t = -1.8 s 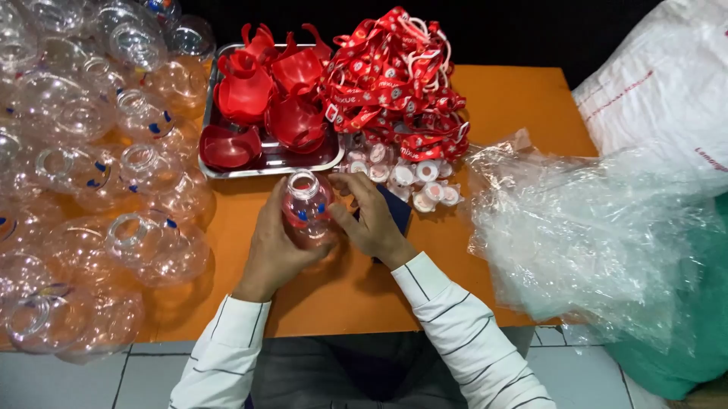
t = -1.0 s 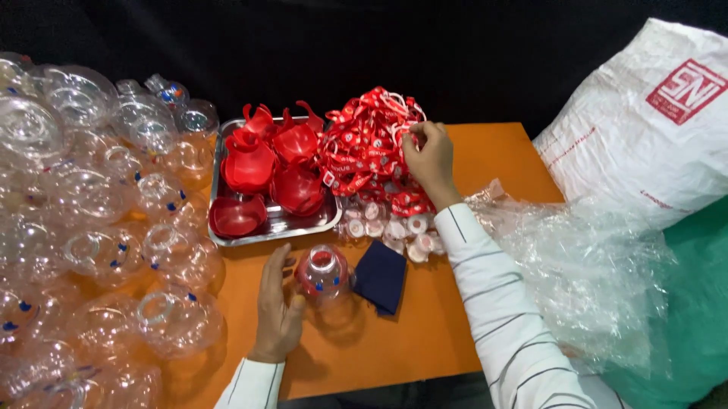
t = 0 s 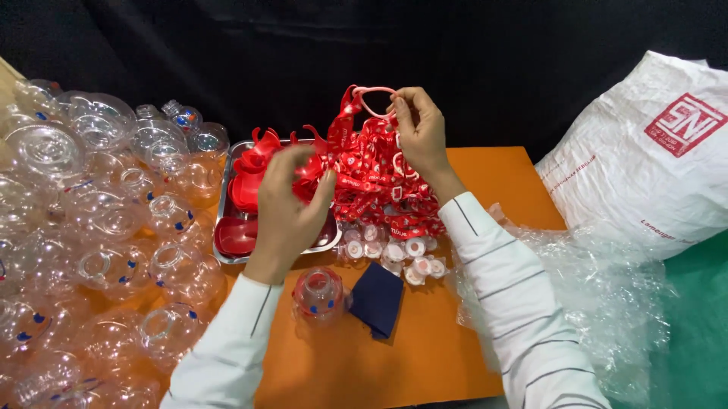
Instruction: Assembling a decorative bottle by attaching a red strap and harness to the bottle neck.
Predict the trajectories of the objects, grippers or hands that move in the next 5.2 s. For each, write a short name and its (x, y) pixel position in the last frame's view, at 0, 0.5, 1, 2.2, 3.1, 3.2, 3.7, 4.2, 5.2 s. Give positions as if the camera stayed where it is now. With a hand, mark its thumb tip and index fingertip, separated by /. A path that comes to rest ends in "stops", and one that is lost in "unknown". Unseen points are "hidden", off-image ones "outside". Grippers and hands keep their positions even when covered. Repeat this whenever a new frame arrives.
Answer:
red printed strap with pink harness ring: (355, 119) (422, 167) (464, 291) (480, 361) (431, 301) (414, 283) (376, 279) (381, 287) (346, 306)
left hand: (332, 177)/(317, 151) (414, 163)/(420, 142) (430, 346)/(423, 268) (440, 340)/(442, 330) (389, 287)/(407, 267) (347, 278)/(356, 239) (271, 245)/(265, 216) (293, 259)/(307, 232) (233, 259)/(236, 253)
right hand: (399, 98)/(391, 100) (457, 134)/(447, 147) (490, 235)/(490, 262) (494, 315)/(488, 256) (441, 274)/(432, 237) (485, 277)/(444, 233) (478, 290)/(476, 269) (486, 291)/(478, 289) (485, 347)/(463, 315)

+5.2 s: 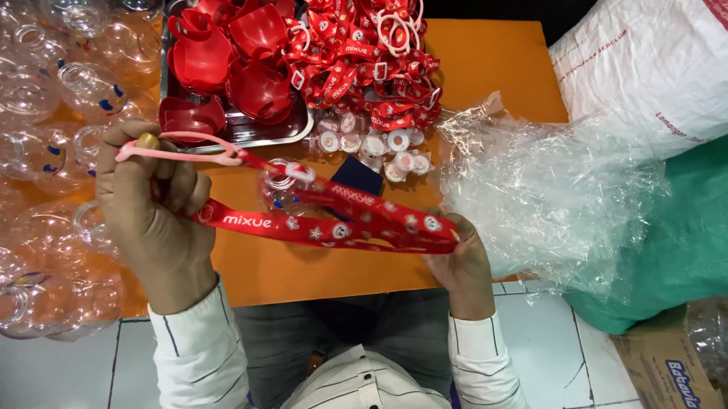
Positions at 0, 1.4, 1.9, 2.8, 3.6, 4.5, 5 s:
clear plastic bottle with blue eyes and red cape: (286, 191) (286, 191) (286, 191) (286, 191) (280, 193) (291, 200) (297, 201)
red printed strap with pink harness ring: (307, 204) (297, 250) (287, 248) (290, 245) (289, 242) (300, 251) (309, 252)
left hand: (151, 147)/(152, 138) (270, 219)/(282, 180) (245, 184)/(250, 210) (263, 187)/(265, 203) (249, 187)/(256, 192) (255, 181)/(262, 195) (258, 184)/(257, 197)
right hand: (462, 247)/(442, 215) (337, 204)/(325, 199) (297, 184)/(313, 195) (294, 187)/(309, 202) (287, 173)/(295, 179) (305, 173)/(308, 197) (320, 174)/(316, 189)

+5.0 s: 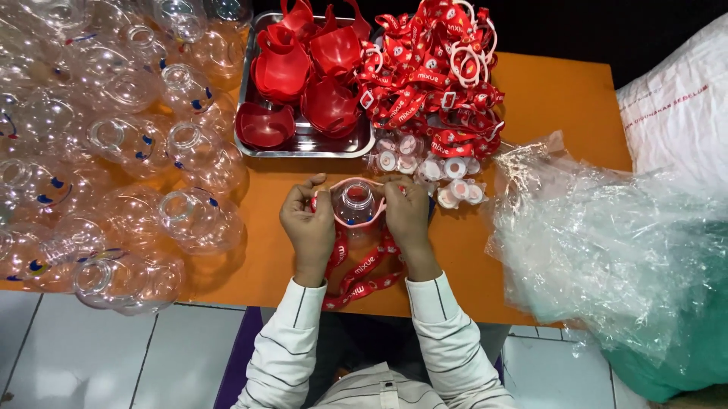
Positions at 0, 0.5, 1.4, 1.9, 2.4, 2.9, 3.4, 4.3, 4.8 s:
clear plastic bottle with blue eyes and red cape: (357, 207) (357, 207) (356, 213) (363, 217) (368, 216) (369, 221) stops
red printed strap with pink harness ring: (362, 261) (359, 266) (361, 263) (351, 268) (346, 274) (343, 275) (345, 274) (355, 270) (370, 272)
left hand: (324, 189)/(322, 201) (323, 197)/(321, 208) (327, 205)/(329, 221) (342, 237)/(331, 229) (323, 235)/(323, 242) (348, 237)/(345, 234) (336, 207)/(336, 216) (340, 218)/(338, 226) (394, 246)/(360, 190)
right hand: (381, 186)/(375, 201) (378, 204)/(377, 216) (381, 203)/(385, 213) (354, 255)/(375, 182) (354, 251)/(372, 184) (355, 250)/(375, 187) (353, 258)/(370, 196) (411, 222)/(404, 196) (390, 225)/(387, 226)

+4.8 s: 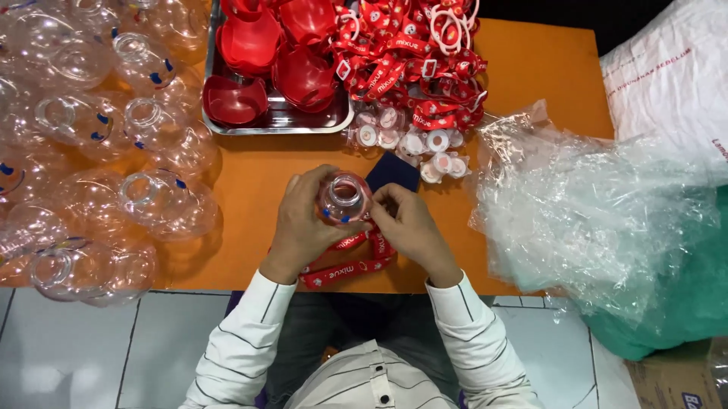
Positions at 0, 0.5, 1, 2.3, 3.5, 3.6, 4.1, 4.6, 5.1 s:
clear plastic bottle with blue eyes and red cape: (342, 201) (347, 202) (353, 206) (368, 218) (349, 217) stops
red printed strap with pink harness ring: (350, 252) (353, 252) (347, 248) (364, 277) stops
clear crown-shaped cap with white center: (441, 162) (441, 162) (441, 162) (441, 162) (446, 159) (440, 157) (355, 195) stops
left hand: (373, 225)/(337, 168) (373, 224)/(336, 172) (311, 224)/(311, 213) (370, 244)/(350, 215) (369, 253)/(332, 187) (369, 251)/(333, 185) (368, 246)/(335, 183) (368, 252)/(324, 176) (374, 239)/(344, 184)
right hand: (370, 204)/(367, 205) (377, 197)/(374, 200) (378, 231)/(378, 231) (371, 250)/(373, 228) (433, 168)/(446, 145) (427, 166)/(445, 138) (352, 212)/(336, 178) (337, 234)/(339, 157) (334, 230)/(359, 167)

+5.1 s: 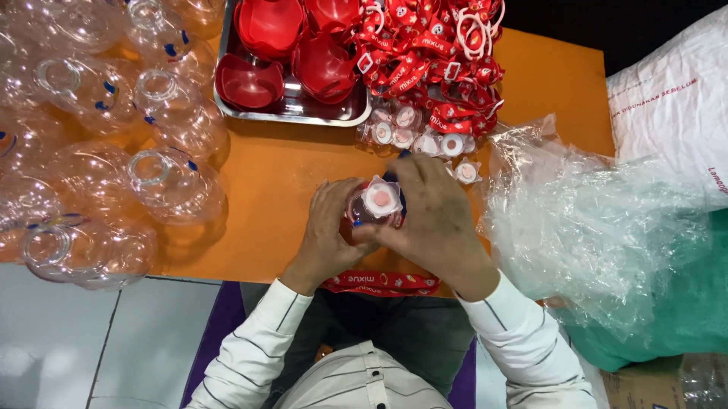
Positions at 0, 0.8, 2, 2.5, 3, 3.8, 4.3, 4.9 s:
red printed strap with pink harness ring: (378, 279) (378, 279) (378, 279) (378, 279) (376, 278) (373, 248) (376, 179) (365, 221)
left hand: (390, 241)/(363, 183) (388, 238)/(365, 183) (386, 238)/(364, 184) (385, 237)/(366, 185) (359, 298)/(359, 268) (337, 256)/(334, 253) (316, 166)/(301, 139) (360, 261)/(360, 242)
right hand: (356, 230)/(388, 168) (369, 215)/(380, 156) (368, 214)/(395, 143) (361, 223)/(406, 144) (388, 296)/(393, 264) (433, 272)/(439, 268) (466, 168)/(452, 177) (408, 253)/(412, 222)

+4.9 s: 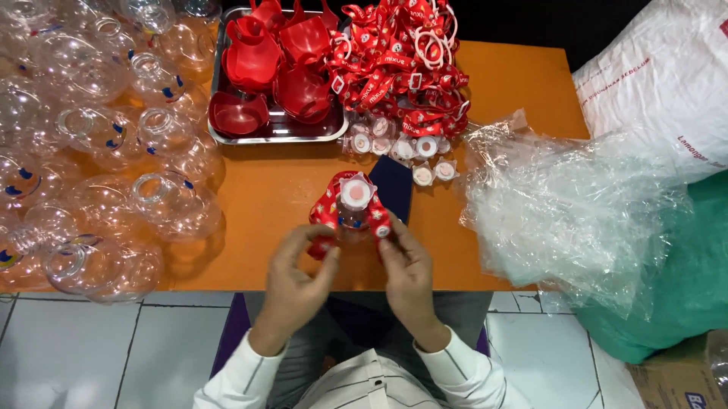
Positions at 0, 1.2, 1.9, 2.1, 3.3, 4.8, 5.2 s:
red printed strap with pink harness ring: (341, 214) (348, 222) (345, 220) (347, 217) (351, 215) (393, 217) (393, 217)
clear plastic bag: hidden hidden hidden hidden hidden (578, 207) (540, 153)
left hand: (339, 250)/(336, 231) (352, 253)/(329, 220) (351, 248)/(323, 212) (334, 241)/(314, 211) (333, 231)/(332, 228) (259, 240)/(270, 222) (325, 292)/(328, 255)
right hand: (385, 240)/(386, 211) (363, 244)/(363, 230) (352, 239)/(358, 241) (363, 232)/(366, 234) (380, 223)/(379, 220) (539, 231)/(560, 210) (485, 266)/(518, 231)

